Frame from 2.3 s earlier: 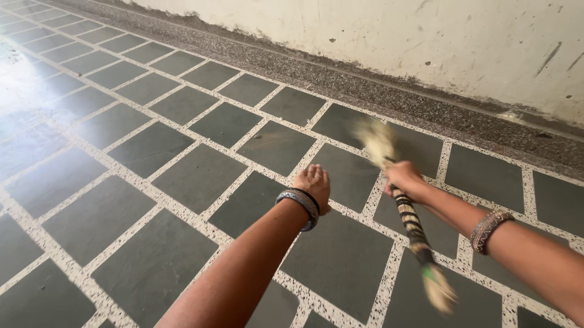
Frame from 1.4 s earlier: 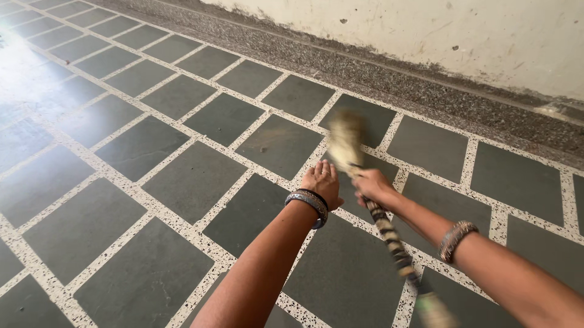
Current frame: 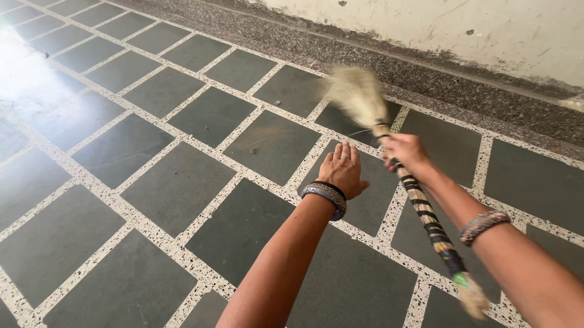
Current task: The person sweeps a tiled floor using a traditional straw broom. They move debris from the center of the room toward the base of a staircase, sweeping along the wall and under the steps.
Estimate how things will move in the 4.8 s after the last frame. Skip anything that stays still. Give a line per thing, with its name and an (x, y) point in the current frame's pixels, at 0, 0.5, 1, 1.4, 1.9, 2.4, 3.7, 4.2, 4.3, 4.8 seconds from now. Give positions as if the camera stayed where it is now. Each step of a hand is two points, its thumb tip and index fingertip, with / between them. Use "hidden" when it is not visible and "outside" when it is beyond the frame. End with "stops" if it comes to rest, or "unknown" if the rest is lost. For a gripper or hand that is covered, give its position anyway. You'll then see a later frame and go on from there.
straw broom with black-striped handle: (403, 175) (384, 178) (364, 183) (376, 189) (372, 184) (376, 195) (395, 218) (378, 221) (378, 217) (370, 217)
left hand: (367, 184)/(351, 145) (360, 186)/(344, 146) (346, 174)/(327, 134) (339, 168)/(323, 129) (330, 164)/(314, 125) (322, 175)/(303, 137) (369, 161)/(358, 121) (337, 169)/(325, 131) (334, 168)/(321, 132) (325, 176)/(309, 136)
right hand: (386, 143)/(382, 139) (362, 148)/(356, 147) (339, 149)/(333, 149) (362, 163)/(362, 167) (358, 160)/(356, 163) (360, 164)/(361, 170) (365, 187)/(362, 193) (359, 192)/(360, 197) (347, 187)/(347, 194) (345, 187)/(345, 194)

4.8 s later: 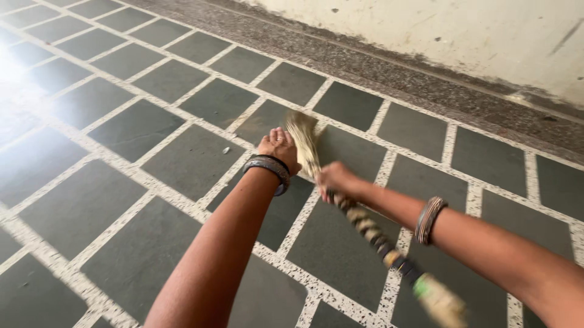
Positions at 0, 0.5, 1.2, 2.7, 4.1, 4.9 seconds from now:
straw broom with black-striped handle: (343, 202) (320, 200) (305, 161) (296, 122) (223, 162) (186, 214)
left hand: (301, 165)/(285, 130) (267, 185)/(251, 146) (235, 183)/(216, 138) (234, 178)/(211, 142) (136, 275)/(89, 226) (106, 275)/(48, 233)
right hand: (319, 176)/(320, 183) (293, 180)/(293, 186) (277, 144)/(277, 149) (268, 139)/(267, 135) (195, 189)/(206, 181) (145, 262)/(152, 247)

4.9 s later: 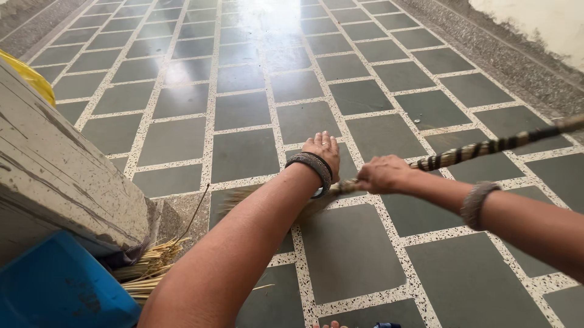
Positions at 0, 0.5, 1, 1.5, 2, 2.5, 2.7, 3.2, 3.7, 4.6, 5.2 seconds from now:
straw broom with black-striped handle: (397, 173) (378, 174) (369, 172) (340, 180) (358, 160) (448, 152) (461, 131) (515, 122) (517, 134) (539, 142) outside
left hand: (339, 174)/(331, 134) (322, 169)/(312, 129) (306, 168)/(295, 129) (298, 166)/(287, 130) (293, 171)/(282, 136) (340, 170)/(330, 135) (364, 171)/(355, 137) (401, 180)/(394, 145) (420, 179)/(413, 145) (455, 173)/(460, 151) (482, 203)/(491, 178)
right hand: (356, 184)/(361, 180) (338, 186)/(341, 182) (329, 183)/(336, 182) (303, 194)/(316, 196) (324, 172)/(329, 173) (415, 166)/(418, 159) (425, 141)/(426, 134) (482, 132)/(483, 128) (479, 138)/(486, 140) (492, 142)/(493, 140) (531, 182)/(533, 186)

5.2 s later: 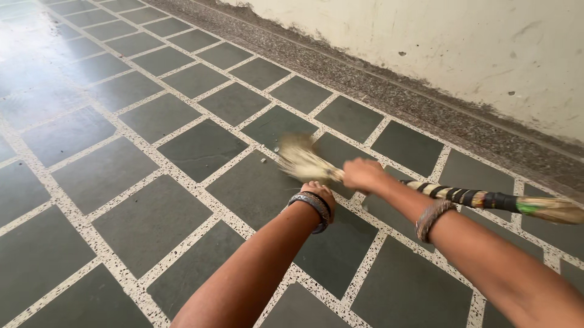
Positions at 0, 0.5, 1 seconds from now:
straw broom with black-striped handle: (392, 185) (431, 200) (436, 170)
left hand: (327, 216)/(324, 186) (319, 233)/(315, 195) (301, 232)/(298, 194)
right hand: (352, 178)/(354, 180) (382, 208)/(385, 205) (386, 190)/(386, 190)

